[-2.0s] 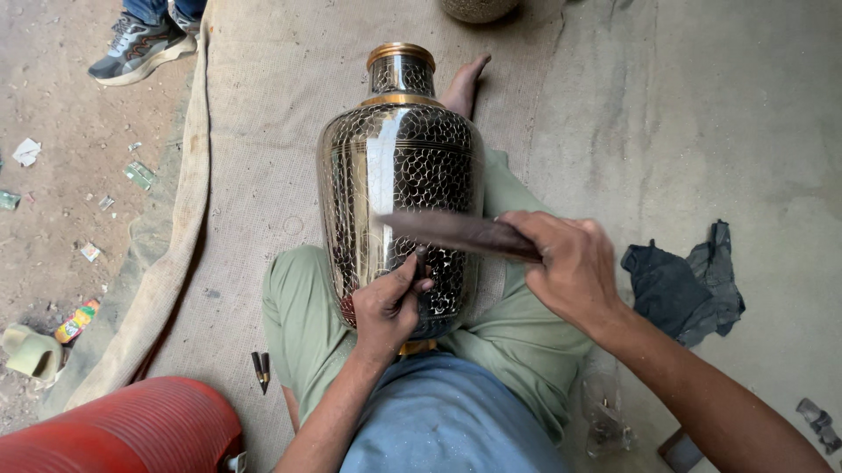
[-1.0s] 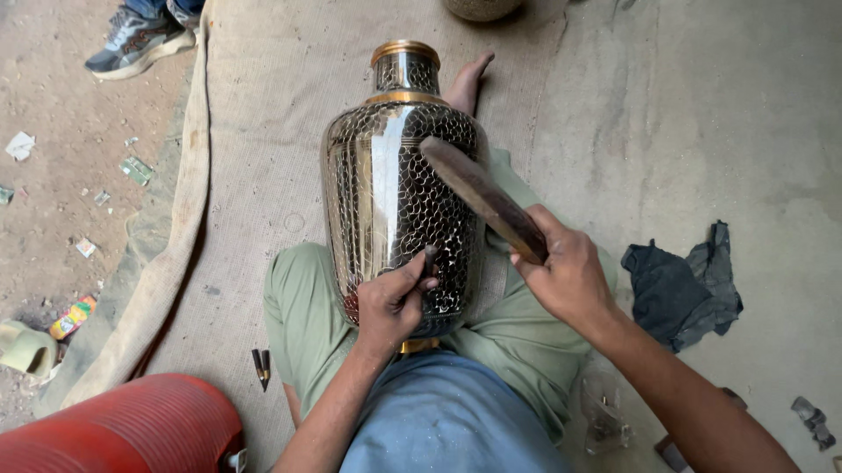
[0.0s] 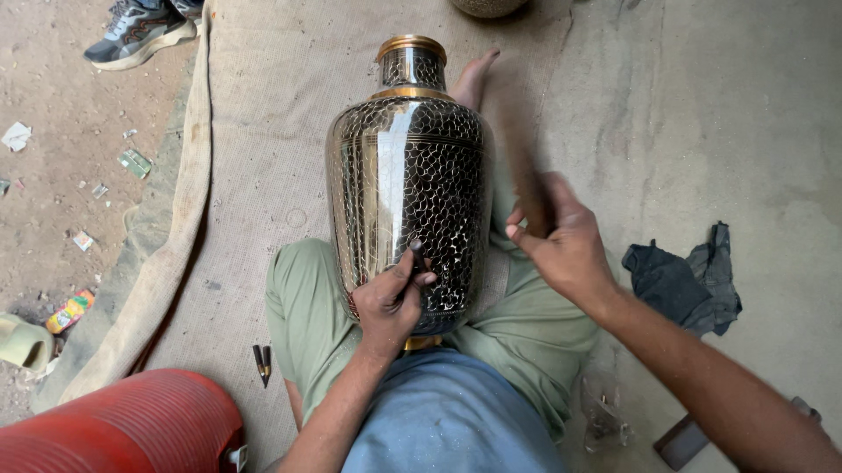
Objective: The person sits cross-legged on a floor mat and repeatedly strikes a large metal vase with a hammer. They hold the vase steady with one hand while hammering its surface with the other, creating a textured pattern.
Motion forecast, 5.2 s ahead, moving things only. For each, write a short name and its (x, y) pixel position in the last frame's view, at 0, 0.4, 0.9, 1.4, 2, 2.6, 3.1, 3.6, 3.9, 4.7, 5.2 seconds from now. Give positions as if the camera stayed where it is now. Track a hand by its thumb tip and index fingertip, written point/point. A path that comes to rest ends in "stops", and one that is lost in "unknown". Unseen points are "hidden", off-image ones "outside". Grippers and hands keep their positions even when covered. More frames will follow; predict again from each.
dark wooden hammering stick: (525, 171) (484, 196) (488, 199) (467, 230) (475, 235) (488, 214) (478, 224) (463, 213) (464, 229) (461, 150) (464, 222)
right hand: (522, 228)/(516, 197) (510, 224)/(505, 202) (516, 230)/(497, 212) (513, 233)/(497, 205) (519, 249)/(504, 222) (536, 232)/(515, 208) (529, 228)/(505, 197) (506, 237)/(492, 200) (517, 241)/(500, 217) (498, 204)/(478, 177) (514, 238)/(496, 210)

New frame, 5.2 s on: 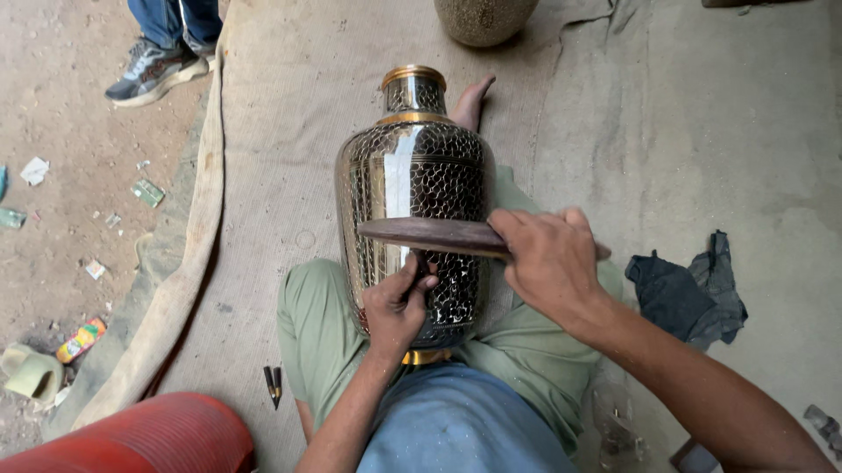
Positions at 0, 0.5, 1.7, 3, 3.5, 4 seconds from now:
dark wooden hammering stick: (467, 238) (499, 225) (456, 221) (478, 218) (501, 230) (516, 187)
left hand: (423, 275)/(423, 254) (426, 271)/(422, 240) (424, 271)/(422, 242) (427, 269)/(422, 242) (427, 273)/(430, 237) (424, 278)/(426, 245)
right hand: (516, 252)/(497, 225) (536, 234)/(521, 214) (504, 237)/(485, 214) (513, 240)/(497, 212) (547, 255)/(534, 232) (515, 237)/(519, 202)

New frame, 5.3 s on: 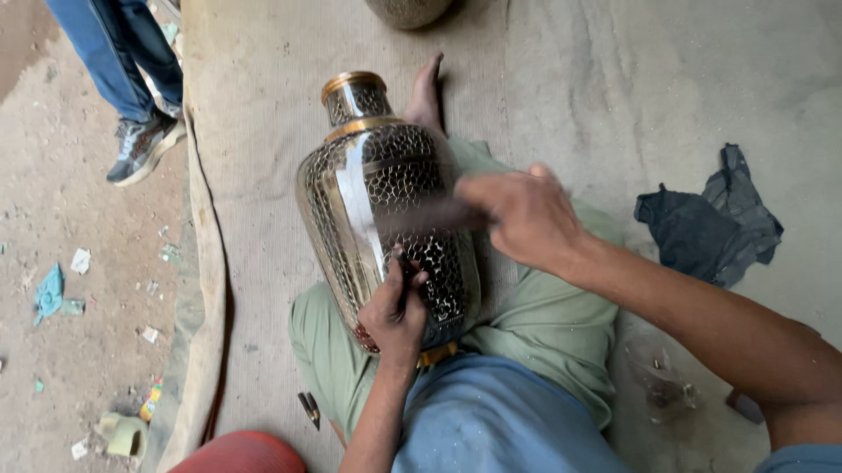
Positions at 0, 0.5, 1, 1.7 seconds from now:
dark wooden hammering stick: (454, 213) (434, 224) (426, 206) (434, 228)

